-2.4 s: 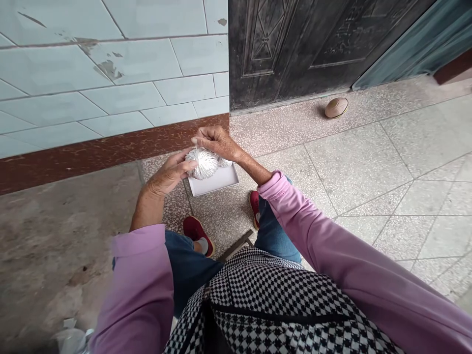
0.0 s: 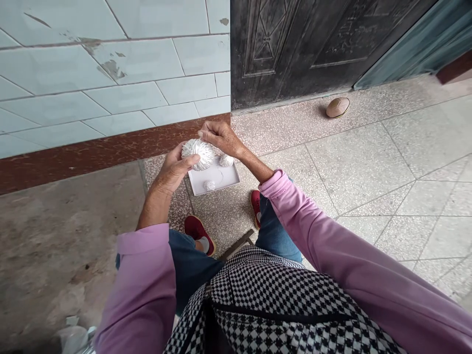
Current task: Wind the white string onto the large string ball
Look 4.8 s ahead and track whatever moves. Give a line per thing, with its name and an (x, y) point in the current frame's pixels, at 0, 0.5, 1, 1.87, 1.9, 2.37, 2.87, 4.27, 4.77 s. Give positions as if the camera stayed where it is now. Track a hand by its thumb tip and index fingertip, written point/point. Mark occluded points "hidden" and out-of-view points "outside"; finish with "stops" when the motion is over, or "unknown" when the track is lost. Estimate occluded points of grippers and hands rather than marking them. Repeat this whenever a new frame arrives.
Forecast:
large white string ball: (198, 154) (188, 148) (172, 142) (189, 152) (188, 151) (170, 139) (197, 155) (176, 143) (195, 155)
small white string ball: (210, 185) (210, 185) (200, 188) (208, 184) (208, 184) (208, 184) (208, 184) (208, 184) (199, 180)
left hand: (201, 156)/(196, 143) (186, 152)/(182, 140) (176, 141)/(161, 136) (181, 151)/(185, 140) (179, 150)/(183, 139) (164, 138)/(162, 135) (201, 150)/(197, 147) (182, 140)/(169, 135) (204, 150)/(194, 145)
right hand: (187, 126)/(208, 140) (191, 134)/(201, 141) (186, 162)/(195, 168) (181, 136)/(205, 139) (182, 136)/(204, 140) (190, 153)/(196, 160) (194, 120)/(205, 138) (191, 158)/(198, 164) (185, 137)/(208, 145)

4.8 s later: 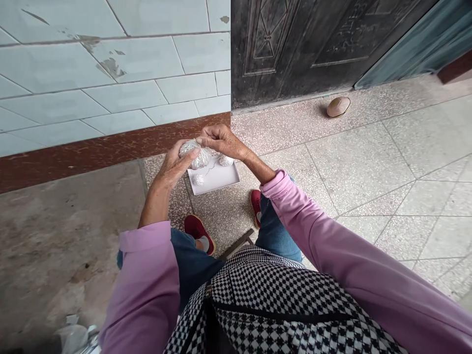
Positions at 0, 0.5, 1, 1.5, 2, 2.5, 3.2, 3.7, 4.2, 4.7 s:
large white string ball: (195, 154) (194, 157) (182, 141) (183, 147) (173, 142) (193, 153) (182, 145) (177, 145) (202, 160) (188, 147)
left hand: (203, 149)/(193, 144) (176, 143)/(195, 146) (181, 141)/(175, 131) (178, 145)/(181, 139) (173, 138)/(166, 138) (200, 155)/(191, 145) (177, 145)/(176, 131) (190, 147)/(170, 136) (199, 160)/(200, 154) (184, 146)/(183, 135)
right hand: (185, 136)/(208, 145) (180, 132)/(199, 141) (181, 156)/(180, 141) (189, 159)/(183, 145) (194, 157)/(198, 164) (187, 128)/(204, 140) (188, 135)/(201, 146) (177, 145)/(194, 158) (185, 125)/(209, 137) (190, 131)/(204, 140)

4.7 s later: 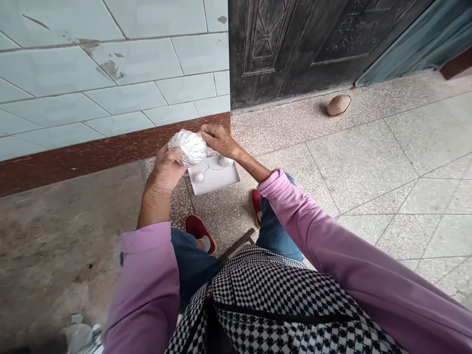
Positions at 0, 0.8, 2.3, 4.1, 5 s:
large white string ball: (188, 148) (199, 154) (203, 154) (196, 152) (201, 156)
left hand: (183, 147)/(182, 136) (203, 158)/(195, 142) (200, 151)/(199, 147) (198, 151)/(193, 143) (201, 154)/(197, 147)
right hand: (190, 132)/(204, 141) (193, 117)/(207, 133) (186, 116)/(208, 132) (186, 128)/(204, 141) (182, 133)/(204, 138)

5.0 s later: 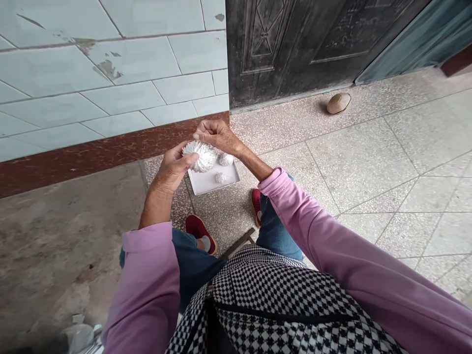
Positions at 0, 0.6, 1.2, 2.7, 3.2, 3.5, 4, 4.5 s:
large white string ball: (200, 155) (177, 143) (135, 134) (153, 140) (166, 132) (171, 138) (196, 144) (199, 146)
left hand: (199, 154)/(196, 147) (164, 140)/(168, 132) (120, 133)/(126, 135) (151, 136)/(144, 125) (157, 127)/(158, 129) (180, 133)/(159, 129) (195, 145)/(191, 135) (191, 144)/(194, 135)
right hand: (180, 133)/(203, 138) (180, 134)/(196, 144) (180, 165)/(192, 173) (220, 147)/(206, 146) (182, 151)/(185, 155) (173, 156)/(185, 166) (200, 122)/(208, 131) (202, 116)/(210, 127)

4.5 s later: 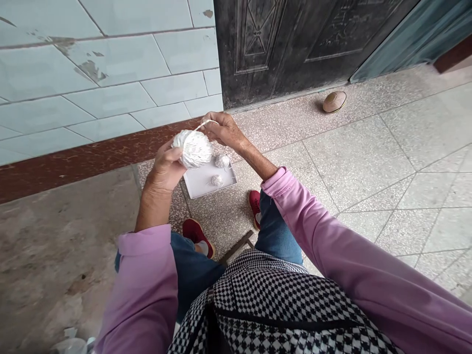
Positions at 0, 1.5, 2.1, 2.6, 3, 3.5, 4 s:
large white string ball: (192, 148) (170, 145) (199, 158) (192, 154) (166, 143) (184, 151) (198, 157)
left hand: (182, 147)/(187, 138) (177, 144)/(158, 135) (197, 157)/(196, 145) (185, 155)/(187, 142) (161, 140)/(160, 142) (190, 151)/(177, 143) (199, 158)/(195, 145)
right hand: (195, 117)/(203, 128) (166, 161)/(188, 171) (177, 130)/(202, 138) (177, 132)/(199, 139) (184, 151)/(190, 159) (173, 132)/(194, 148) (172, 127)/(202, 138)

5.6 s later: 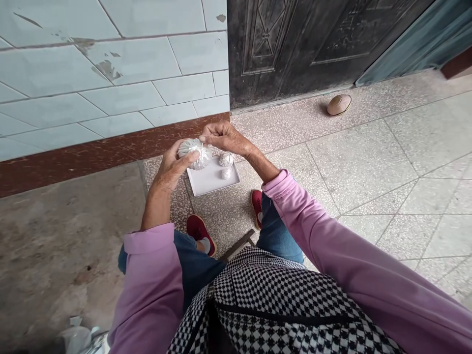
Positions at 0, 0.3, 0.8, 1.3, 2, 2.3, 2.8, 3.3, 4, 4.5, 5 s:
large white string ball: (193, 152) (203, 162) (174, 142) (179, 147) (189, 150) (176, 143) (185, 149) (204, 158) (177, 141) (204, 155) (185, 142)
small white string ball: (225, 173) (215, 176) (218, 181) (214, 185) stops
left hand: (200, 153)/(195, 145) (204, 167)/(203, 148) (169, 142)/(175, 137) (193, 145)/(174, 138) (183, 155)/(186, 141) (167, 145)/(170, 137) (199, 151)/(180, 139) (202, 164)/(203, 148) (186, 143)/(161, 133) (205, 158)/(200, 143) (177, 147)/(174, 135)
right hand: (186, 121)/(212, 144) (177, 135)/(210, 141) (184, 141)/(200, 147) (176, 144)/(199, 152) (174, 127)/(204, 137) (188, 139)/(198, 147) (181, 126)/(198, 147) (187, 121)/(207, 134) (173, 150)/(196, 161) (182, 123)/(209, 138) (186, 133)/(192, 138)

